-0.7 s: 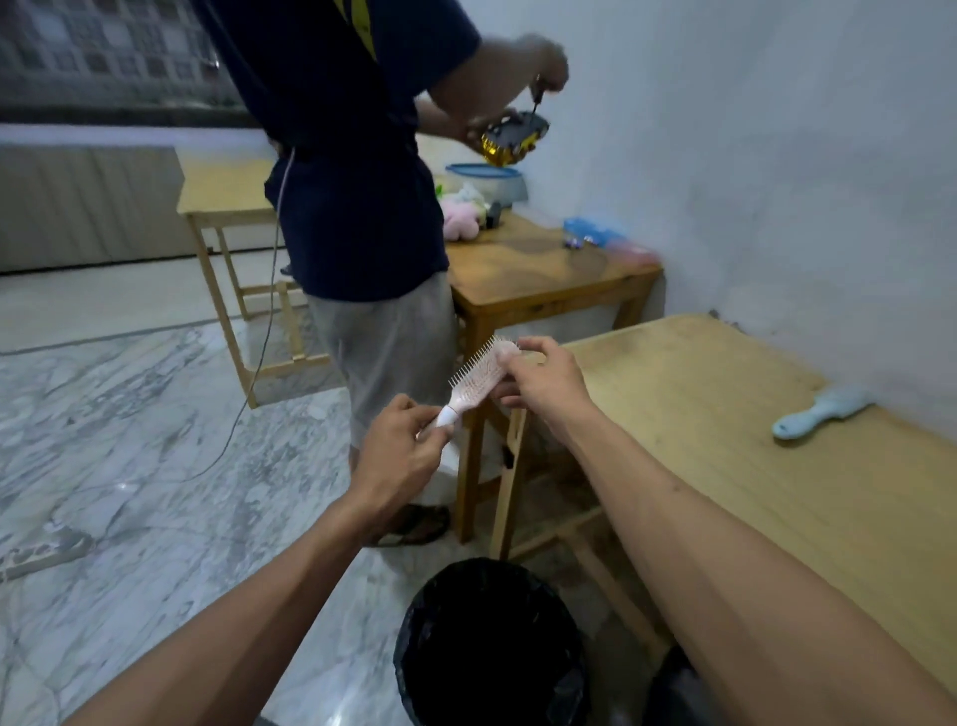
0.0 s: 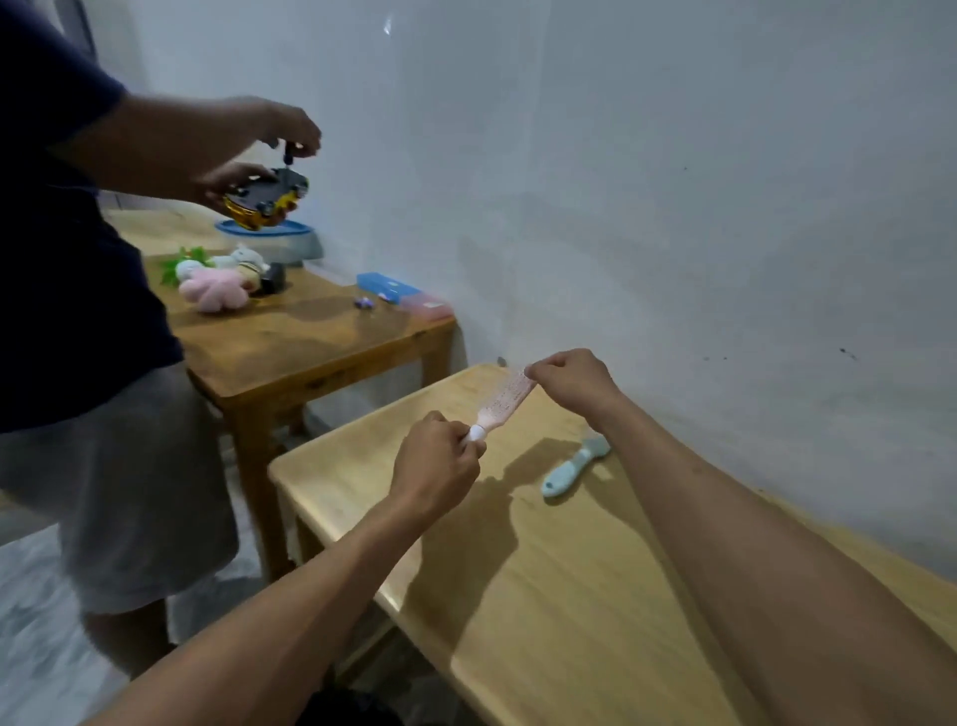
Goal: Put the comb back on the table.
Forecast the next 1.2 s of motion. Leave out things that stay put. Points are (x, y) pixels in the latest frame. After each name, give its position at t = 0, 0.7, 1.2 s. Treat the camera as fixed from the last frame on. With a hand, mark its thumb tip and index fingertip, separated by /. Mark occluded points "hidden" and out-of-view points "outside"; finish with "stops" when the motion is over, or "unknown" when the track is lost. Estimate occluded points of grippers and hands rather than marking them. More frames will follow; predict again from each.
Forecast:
pink and white hairbrush: (498, 407) (567, 424) (568, 428)
left hand: (475, 436)/(470, 458) (555, 446)/(548, 457) (555, 445)/(543, 449)
right hand: (534, 368)/(534, 382) (592, 394)/(594, 403) (591, 402)/(596, 409)

